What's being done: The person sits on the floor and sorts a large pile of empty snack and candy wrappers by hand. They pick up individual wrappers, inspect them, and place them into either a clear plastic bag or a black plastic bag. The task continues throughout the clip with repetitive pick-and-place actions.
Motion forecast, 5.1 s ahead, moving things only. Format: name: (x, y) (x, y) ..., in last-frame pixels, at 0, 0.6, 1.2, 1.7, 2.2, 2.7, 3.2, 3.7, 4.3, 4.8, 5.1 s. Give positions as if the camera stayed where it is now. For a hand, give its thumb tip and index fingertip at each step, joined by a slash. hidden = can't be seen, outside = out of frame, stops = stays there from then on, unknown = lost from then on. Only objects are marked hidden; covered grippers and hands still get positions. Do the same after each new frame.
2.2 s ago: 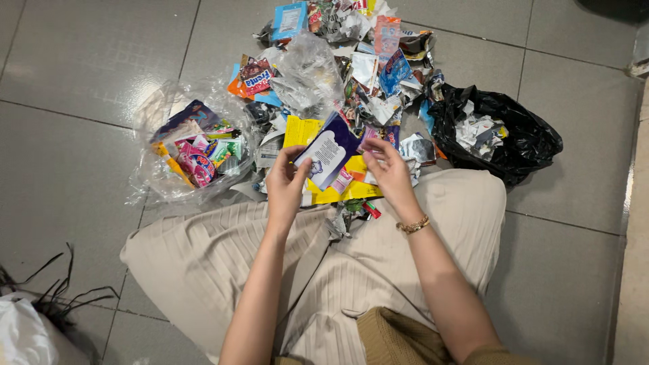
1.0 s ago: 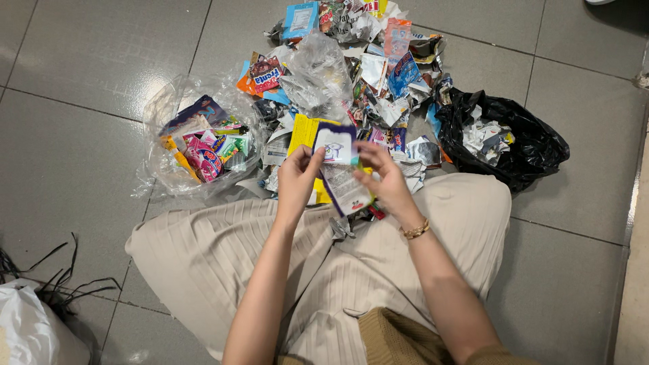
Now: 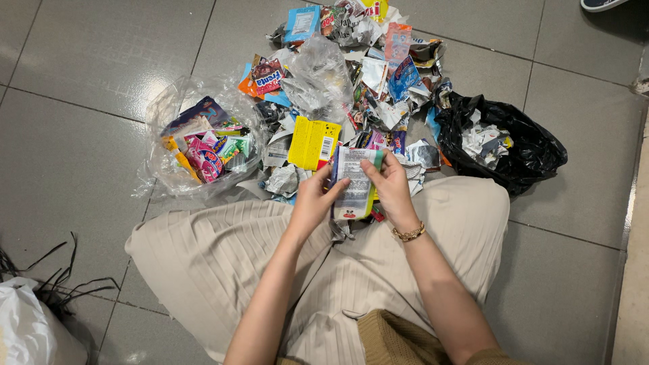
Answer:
purple and white pouch with green edge: (354, 182) (348, 180) (336, 169) (337, 166) (343, 172) (331, 176) (285, 151) (214, 155) (201, 168) (193, 158) (193, 152)
left hand: (347, 181)/(343, 173) (333, 173)/(339, 177) (321, 164)/(327, 159) (323, 166)/(331, 162) (335, 176)/(339, 167) (310, 178)/(309, 168) (137, 171)/(102, 149) (144, 176)/(112, 150) (142, 174)/(115, 148) (143, 174)/(104, 149) (168, 169)/(146, 143)
right hand: (365, 164)/(367, 159) (365, 167)/(360, 157) (342, 193)/(337, 172) (347, 180)/(345, 172) (351, 171)/(355, 172) (341, 176)/(343, 166) (284, 155)/(287, 145) (196, 154)/(198, 142) (184, 170)/(178, 156) (189, 160)/(184, 138) (230, 158)/(227, 145)

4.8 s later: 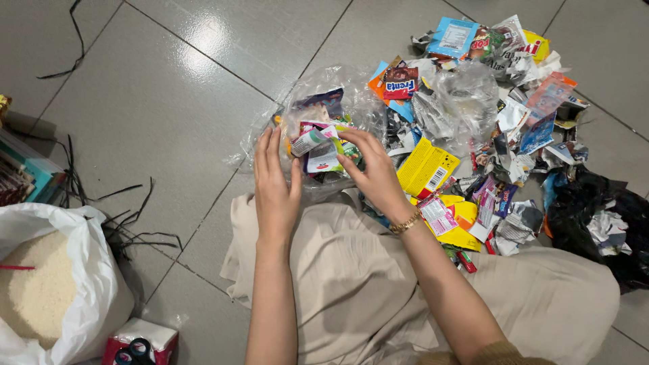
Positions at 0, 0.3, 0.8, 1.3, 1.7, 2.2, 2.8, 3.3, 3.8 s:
small pink and white sachet: (437, 215) (437, 215) (437, 215) (440, 208) (447, 202) (446, 207) (414, 211) (395, 170) (352, 149)
left hand: (297, 161)/(275, 128) (332, 167)/(325, 137) (423, 203)/(427, 178) (419, 207)/(428, 187) (420, 207)/(428, 187) (433, 212)/(437, 192) (413, 213)/(405, 207) (321, 174)/(314, 157) (287, 167)/(264, 135)
right hand: (339, 159)/(341, 135) (384, 171)/(383, 157) (471, 207)/(472, 199) (441, 222)/(459, 199) (449, 215)/(466, 203) (454, 218)/(461, 214) (434, 219)/(435, 215) (423, 177)/(422, 173) (367, 151)/(373, 141)

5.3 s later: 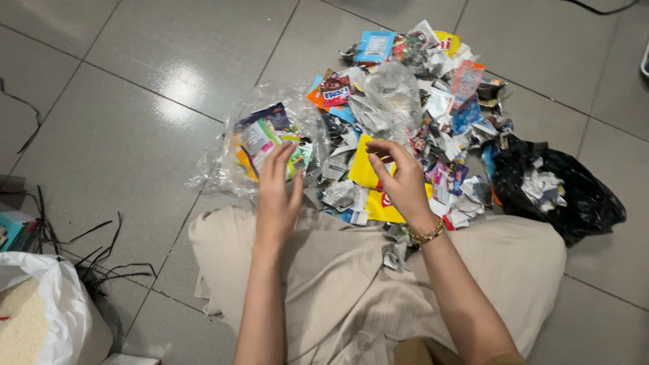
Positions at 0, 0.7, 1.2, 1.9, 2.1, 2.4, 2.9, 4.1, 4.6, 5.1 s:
thin dark wrapper strip: hidden hidden hidden (401, 198) (392, 203) (385, 200) (354, 173) (280, 145) hidden hidden
left hand: (300, 172)/(292, 145) (388, 193)/(386, 175) (392, 184)/(394, 174) (401, 202)/(402, 193) (392, 206)/(394, 192) (375, 203)/(371, 196) (286, 176)/(282, 171) (235, 165)/(212, 142) (246, 167)/(227, 144) (346, 176)/(343, 150)
right hand: (371, 157)/(370, 146) (442, 183)/(442, 175) (432, 187)/(433, 180) (402, 205)/(399, 197) (398, 209)/(396, 204) (399, 207)/(392, 201) (382, 179)/(379, 174) (283, 156)/(283, 146) (349, 155)/(345, 152) (427, 179)/(425, 175)

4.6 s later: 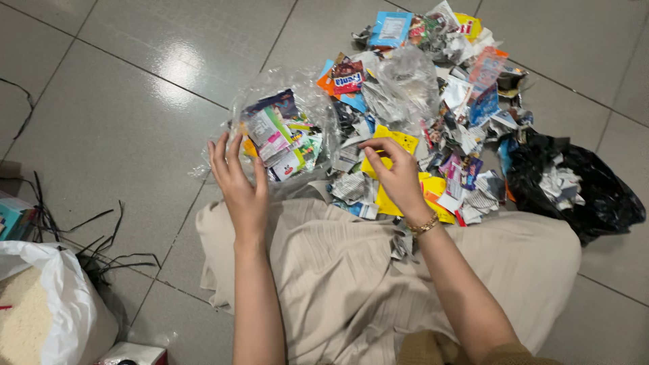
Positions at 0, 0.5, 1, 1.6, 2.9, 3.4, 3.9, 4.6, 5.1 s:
small pink and white sachet: (453, 176) (453, 176) (453, 176) (453, 176) (402, 175) (336, 153) (298, 134) (272, 150) (272, 150)
left hand: (258, 161)/(239, 137) (364, 173)/(362, 145) (441, 185)/(444, 168) (456, 188)/(451, 177) (338, 156)/(334, 151) (255, 163)/(228, 135) (242, 169)/(221, 129) stops
right hand: (366, 150)/(363, 146) (447, 176)/(445, 171) (494, 180)/(491, 175) (494, 178)/(491, 174) (429, 181)/(429, 176) (359, 154)/(359, 148) (309, 133)/(312, 124) (279, 152)/(289, 119) (273, 162)/(281, 131)

